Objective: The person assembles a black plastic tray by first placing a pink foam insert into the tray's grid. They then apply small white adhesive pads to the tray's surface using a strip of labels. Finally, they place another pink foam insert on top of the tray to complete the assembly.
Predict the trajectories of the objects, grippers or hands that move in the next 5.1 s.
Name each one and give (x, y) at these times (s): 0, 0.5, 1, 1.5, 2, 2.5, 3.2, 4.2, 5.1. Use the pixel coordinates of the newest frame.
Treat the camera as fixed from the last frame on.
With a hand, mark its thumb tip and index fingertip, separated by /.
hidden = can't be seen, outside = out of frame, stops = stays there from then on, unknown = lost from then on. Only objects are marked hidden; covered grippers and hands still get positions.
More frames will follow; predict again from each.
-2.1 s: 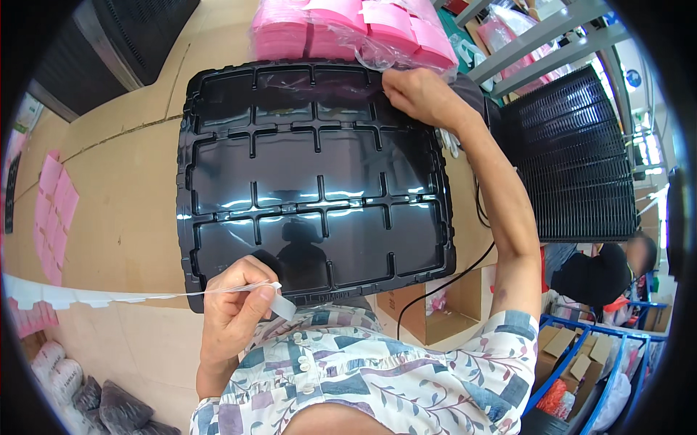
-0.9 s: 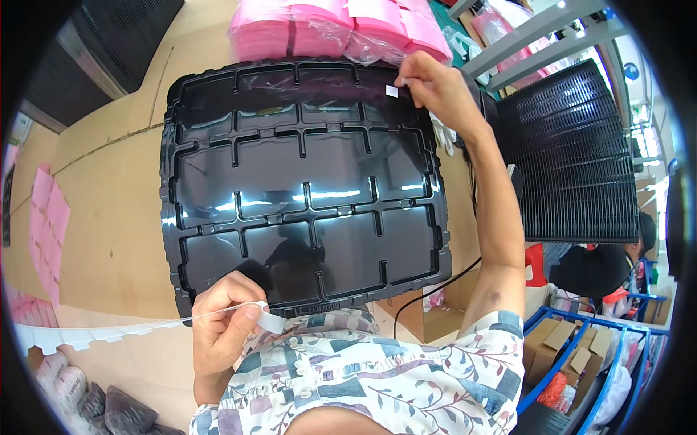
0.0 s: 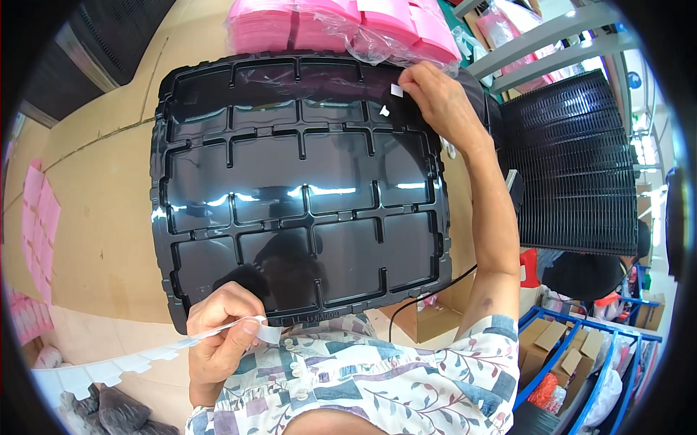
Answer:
long white label strip: (136, 361) (149, 363) (153, 367) (170, 373) (191, 369) (203, 364) (209, 363) (214, 362) (215, 363)
small white pad backing square: (396, 90) (395, 90) (395, 91) (394, 91) (397, 92) (396, 92) (396, 92) (396, 94) (423, 80)
left hand: (257, 319)/(254, 323) (257, 322)/(252, 324) (255, 323)/(251, 327) (257, 330)/(248, 332) (259, 339)/(247, 336) (258, 335)/(250, 336) stops
right hand: (404, 87)/(407, 84) (404, 91)/(408, 86) (401, 86)/(406, 84) (405, 95)/(405, 89) (407, 95)/(407, 89) (408, 98)/(403, 89) (401, 89)/(401, 82) (407, 95)/(403, 88) (426, 81)/(425, 85)

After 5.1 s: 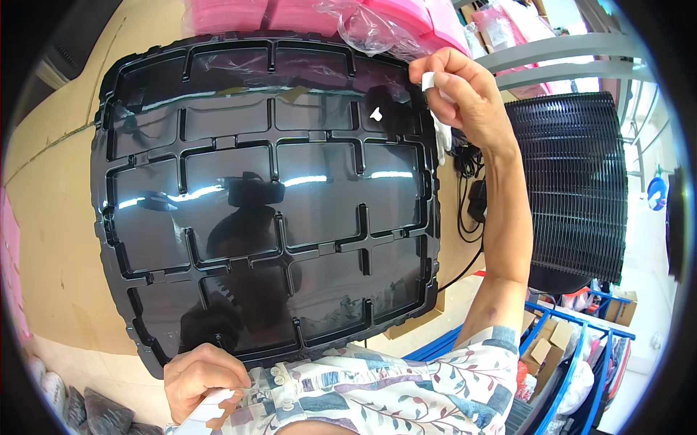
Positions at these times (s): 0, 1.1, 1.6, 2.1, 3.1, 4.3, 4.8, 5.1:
long white label strip: (203, 414) (89, 378) (98, 399) (105, 405) (101, 386) (64, 372) (117, 417) (176, 397)
left hand: (244, 384)/(236, 386) (216, 357)/(217, 356) (234, 367)/(233, 367) (240, 373)/(236, 370) (218, 362)/(219, 360) (245, 359)/(254, 359) (218, 361)/(210, 354) (216, 363)/(209, 363)
right hand: (432, 81)/(430, 86) (490, 256)/(492, 255) (371, 102)/(377, 95) (485, 180)/(483, 180) (487, 265)/(487, 257) (470, 274)/(469, 266) (423, 101)/(408, 87) (429, 100)/(410, 81)

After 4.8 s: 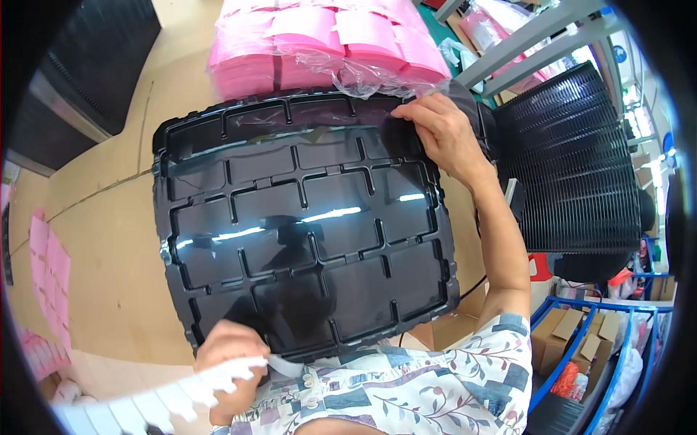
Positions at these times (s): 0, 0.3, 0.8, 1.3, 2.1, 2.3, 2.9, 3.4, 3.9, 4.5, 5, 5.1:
long white label strip: (163, 399) (223, 385) (210, 381) (195, 385) (216, 374) (216, 370) (225, 370) (220, 361) (223, 366) stops
left hand: (263, 355)/(257, 347) (262, 357)/(255, 356) (243, 358)/(236, 352) (244, 353)/(239, 349) (250, 367)/(246, 347) (249, 365)/(246, 346) (248, 361)/(244, 350) (245, 354)/(239, 348) (248, 361)/(239, 352) stops
right hand: (419, 122)/(403, 112) (424, 119)/(403, 107) (426, 137)/(405, 123) (421, 120)/(404, 104) (422, 154)/(409, 142) (422, 136)/(410, 121) (422, 108)/(413, 95) (412, 107)/(406, 103) (393, 115)/(393, 110) (388, 109)/(392, 106) stops

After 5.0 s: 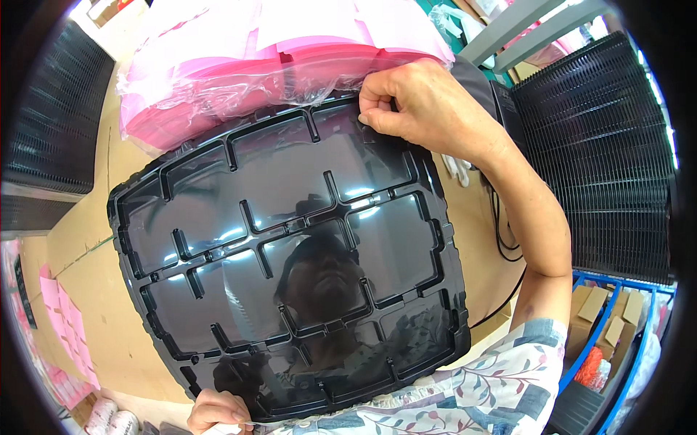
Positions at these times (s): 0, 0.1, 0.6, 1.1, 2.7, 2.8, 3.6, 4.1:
long white label strip: (223, 430) (222, 430) outside (159, 389) (178, 427) (180, 425) stops
small white adhesive pad piece: hidden hidden hidden hidden (450, 331) (446, 331) (429, 307) (425, 314)
left hand: (246, 421)/(238, 414) (247, 423)/(238, 414) (239, 418)/(233, 411) (259, 405)/(247, 392) (280, 418)/(288, 411) (280, 417)/(287, 409) (272, 413)/(278, 402) (272, 413)/(275, 399)
right hand: (372, 115)/(378, 110) (373, 113)/(375, 106) (373, 107)/(370, 106) (370, 363)/(338, 355) (459, 328)/(466, 315) (455, 328)/(463, 315) (433, 295)/(442, 291) (438, 308)/(448, 307)

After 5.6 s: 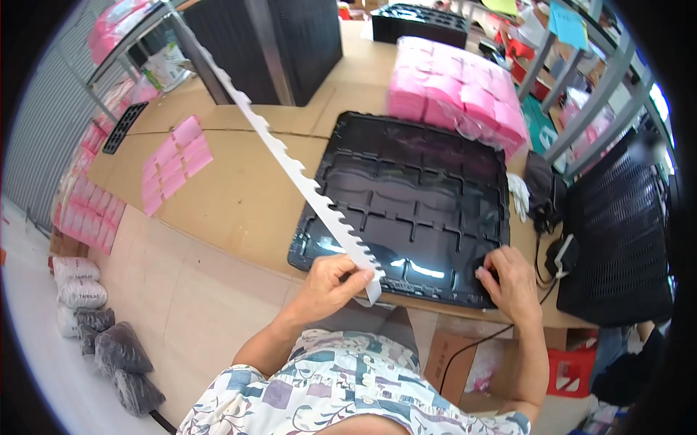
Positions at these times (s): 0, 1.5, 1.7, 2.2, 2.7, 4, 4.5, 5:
long white label strip: (278, 152) (234, 243) (258, 224) (219, 202) (187, 137) stops
pink foam grid insert: (457, 78) (457, 78) (457, 78) (457, 78) (457, 78) (466, 68) (468, 64) (450, 105)
left hand: (364, 269)/(368, 271) (323, 306)/(322, 308) (318, 301)/(315, 304) (253, 266)/(255, 258) (294, 192)/(301, 169) (436, 62)/(434, 35) (438, 54)/(441, 49) (405, 132)/(412, 127)
right hand: (482, 269)/(492, 263) (484, 270)/(486, 267) (480, 275)/(484, 272) (531, 343)/(528, 343) (555, 244)/(557, 240) (486, 68)/(489, 72) (504, 77)/(501, 72) (488, 136)/(489, 136)

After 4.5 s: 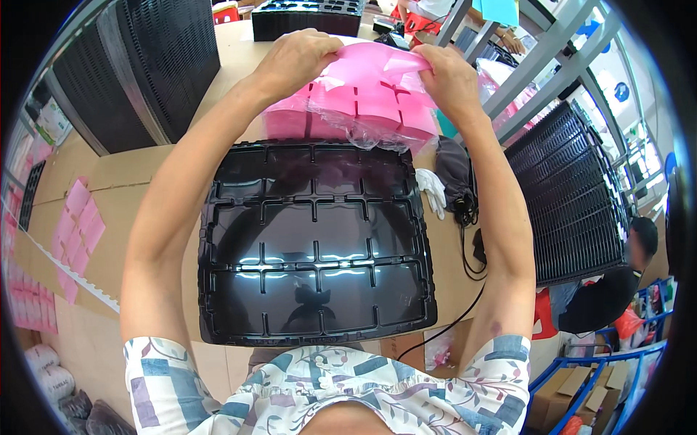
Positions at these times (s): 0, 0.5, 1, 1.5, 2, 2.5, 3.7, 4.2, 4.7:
pink foam grid insert: (368, 65) (345, 125) (335, 181) (336, 235) (334, 245) (327, 245) (278, 247) (317, 236) (317, 258)
left hand: (331, 55)/(334, 48) (295, 161)/(302, 154) (282, 241)/(290, 232) (240, 282)/(259, 263) (223, 298)/(241, 288) (218, 304)/(230, 295) (212, 308)/(226, 298) (209, 308)/(223, 299) (237, 333)/(232, 300)
right hand: (414, 71)/(409, 65) (396, 143)/(397, 142) (392, 216)/(398, 212) (429, 272)/(426, 260) (434, 297)/(433, 270) (426, 283)/(427, 276) (425, 281)/(422, 276) (421, 283)/(419, 278) (400, 319)/(407, 290)

